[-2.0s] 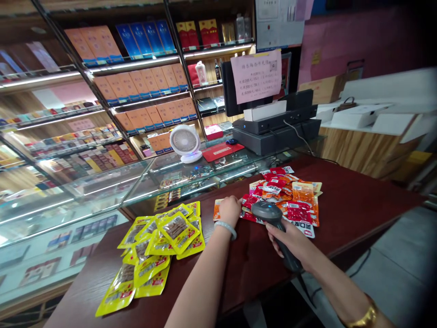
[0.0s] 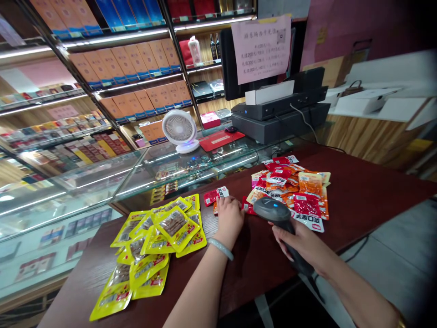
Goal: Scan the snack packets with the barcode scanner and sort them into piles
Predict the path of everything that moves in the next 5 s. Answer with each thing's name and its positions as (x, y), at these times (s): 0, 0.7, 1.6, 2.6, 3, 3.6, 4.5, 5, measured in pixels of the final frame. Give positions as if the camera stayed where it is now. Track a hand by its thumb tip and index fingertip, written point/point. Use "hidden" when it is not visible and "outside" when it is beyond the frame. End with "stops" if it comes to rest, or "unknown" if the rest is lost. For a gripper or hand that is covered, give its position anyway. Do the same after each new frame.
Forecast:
dark gray barcode scanner: (279, 220) (253, 219) (293, 220) (268, 225) (283, 227) (309, 230) (279, 241) (309, 231)
red snack packet: (247, 209) (228, 201) (237, 204) (237, 204) (237, 204) hidden hidden hidden
orange snack packet: (258, 196) (258, 196) (258, 196) (240, 201) (223, 207) stops
red snack packet: hidden hidden hidden hidden hidden (283, 212) (251, 215) (245, 210)
left hand: (245, 208)/(241, 208) (221, 201)/(223, 201) (243, 204)/(239, 199) (231, 201)/(233, 204) (208, 196)/(204, 195) (268, 213)/(255, 209) (232, 207)/(234, 207) (248, 205)/(243, 200)
right hand: (271, 225)/(274, 228) (247, 226)/(251, 230) (286, 225)/(291, 233) (262, 232)/(267, 237) (277, 236)/(282, 240) (301, 238)/(305, 245) (273, 252)/(278, 255) (301, 239)/(304, 245)

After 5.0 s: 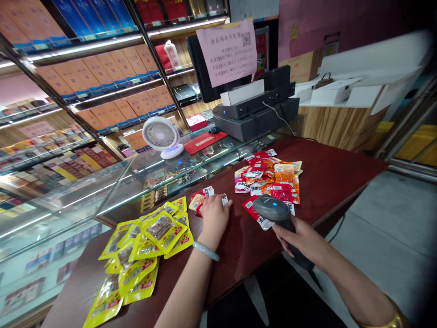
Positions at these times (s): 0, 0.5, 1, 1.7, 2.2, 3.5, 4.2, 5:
dark gray barcode scanner: (279, 217) (279, 221) (265, 224) (270, 224) (278, 221) (269, 222) (276, 219) (272, 216)
red snack packet: (213, 206) (209, 217) (209, 217) (209, 217) (209, 217) hidden hidden hidden
red snack packet: (254, 209) (250, 207) (237, 207) (220, 202) hidden hidden hidden hidden
red snack packet: hidden hidden hidden (245, 185) (243, 185) (213, 206) (207, 206) hidden
magenta snack packet: hidden hidden (241, 178) (241, 178) (241, 178) (241, 178) (241, 179) (236, 204)
left hand: (229, 202)/(225, 198) (239, 198)/(238, 201) (229, 202)/(230, 202) (214, 200)/(208, 196) (239, 183)/(233, 188) (203, 215)/(200, 221) (241, 187)/(232, 186) (229, 211)/(223, 204)
right hand: (271, 225)/(276, 230) (273, 229)/(278, 234) (260, 234)/(266, 239) (265, 233)/(266, 234) (273, 229)/(274, 232) (264, 231)/(269, 236) (270, 226)/(274, 231) (266, 224)/(270, 229)

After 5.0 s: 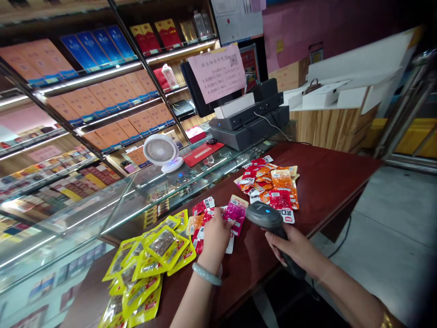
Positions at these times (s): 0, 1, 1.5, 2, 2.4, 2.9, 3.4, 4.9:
dark gray barcode scanner: (270, 224) (279, 230) (295, 220) (278, 229) (277, 231) (262, 243) (266, 237) (279, 226)
magenta snack packet: (235, 214) (208, 225) stops
orange snack packet: hidden (257, 212) (261, 212) (250, 216) (248, 218) (238, 214) (212, 213) (220, 208)
red snack packet: (281, 203) (281, 203) (281, 203) (281, 203) (281, 203) (281, 203) (281, 203) (244, 213)
left hand: (230, 221)/(223, 214) (237, 221)/(229, 210) (261, 216)/(247, 210) (243, 212)/(236, 209) (241, 213)/(238, 210) (225, 213)/(224, 211) (200, 212)/(194, 211) (243, 213)/(234, 209)
right hand: (264, 233)/(270, 238) (273, 238)/(277, 241) (288, 227)/(295, 234) (272, 238)/(279, 243) (271, 240)/(279, 246) (257, 254)/(264, 256) (262, 248)/(266, 248) (274, 234)/(279, 239)

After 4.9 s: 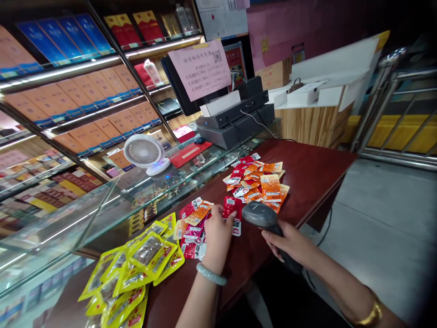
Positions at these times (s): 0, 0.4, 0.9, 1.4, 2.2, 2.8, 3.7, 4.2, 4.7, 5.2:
dark gray barcode scanner: (266, 223) (241, 223) (243, 215) (245, 213) (249, 215) stops
red snack packet: (233, 212) (195, 215) (190, 209) (190, 209) (190, 209) hidden hidden hidden hidden hidden
red snack packet: (233, 179) (233, 179) (233, 179) (231, 180) (216, 205) (199, 212) hidden hidden (189, 228) (189, 228)
orange snack packet: hidden hidden hidden hidden hidden (220, 193) (225, 187) (224, 187) (223, 207) (214, 214)
left hand: (231, 213)/(222, 210) (194, 209)/(186, 210) (226, 182)/(221, 185) (228, 183)/(222, 179) (215, 207)/(210, 200) (199, 209)/(193, 204) (221, 192)/(215, 193) (222, 193)/(213, 187) (222, 208)/(214, 202) (210, 211)/(204, 200)
right hand: (261, 232)/(266, 236) (238, 230)/(239, 232) (242, 216)/(239, 220) (244, 214)/(241, 218) (249, 214)/(244, 219) (251, 216)/(245, 220) (247, 213)/(242, 218) (248, 213)/(242, 217) stops

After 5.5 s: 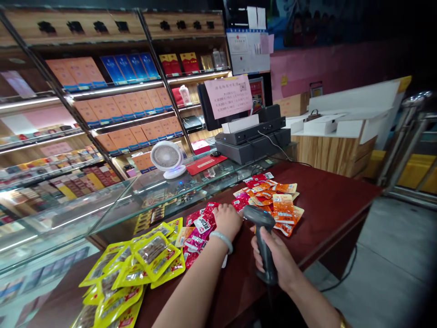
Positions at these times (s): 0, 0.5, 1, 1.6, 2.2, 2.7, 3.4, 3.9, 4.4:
dark gray barcode scanner: (262, 228) (262, 229) (262, 228) (291, 233) (296, 236) (300, 241) (291, 244) (283, 250) (279, 250)
red snack packet: (240, 204) (240, 209) (236, 215) (211, 216) (214, 222) (214, 222) (214, 222) hidden hidden
orange snack packet: hidden hidden hidden (261, 215) (265, 214) (262, 215) (254, 220) (241, 237) (230, 242)
left hand: (242, 211)/(233, 212) (239, 217)/(230, 209) (236, 223)/(227, 214) (225, 228)/(231, 225) (259, 213)/(247, 216) (254, 218)/(242, 213) (251, 227)/(240, 218) (235, 244)/(225, 233) (223, 245)/(226, 230)
right hand: (261, 228)/(255, 232) (261, 228)/(255, 232) (262, 228)/(255, 232) (287, 236)/(281, 235) (293, 240)/(288, 243) (296, 242)/(292, 246) (287, 247)/(286, 254) (279, 255)/(276, 258) (278, 256)/(276, 260)

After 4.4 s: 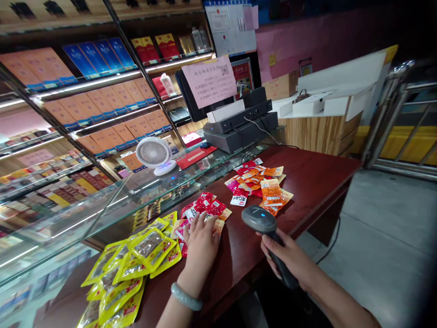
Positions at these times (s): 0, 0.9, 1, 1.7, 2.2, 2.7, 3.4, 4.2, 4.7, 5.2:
dark gray barcode scanner: (264, 230) (272, 226) (269, 228) (271, 227) (312, 213) (305, 216) (290, 222) (300, 217) (288, 222) (263, 218)
orange snack packet: (216, 229) (214, 240) stops
red snack packet: (240, 195) (239, 212) (238, 215) (205, 217) (201, 229) (201, 229) (201, 229) (201, 229) (201, 229) hidden
orange snack packet: (271, 192) (271, 192) (271, 192) (271, 192) (275, 189) (264, 190) (230, 205) (196, 218) (196, 218) hidden
orange snack packet: (283, 199) (283, 199) (283, 199) (283, 199) (283, 199) (283, 199) (283, 199) (270, 209) (258, 202) (213, 205)
left hand: (215, 231)/(217, 218) (236, 222)/(227, 212) (236, 227)/(228, 217) (214, 224)/(205, 210) (276, 197)/(259, 195) (260, 200)/(250, 192) (226, 210)/(218, 204) (266, 212)/(255, 199) (256, 210)/(248, 203) (211, 214)/(204, 209)
right hand: (262, 235)/(262, 238) (270, 232)/(271, 240) (266, 234)/(265, 239) (269, 235)/(271, 242) (308, 216)/(302, 219) (300, 219)/(299, 227) (286, 227)/(288, 235) (296, 222)/(297, 232) (286, 227)/(285, 232) (260, 222)/(264, 230)

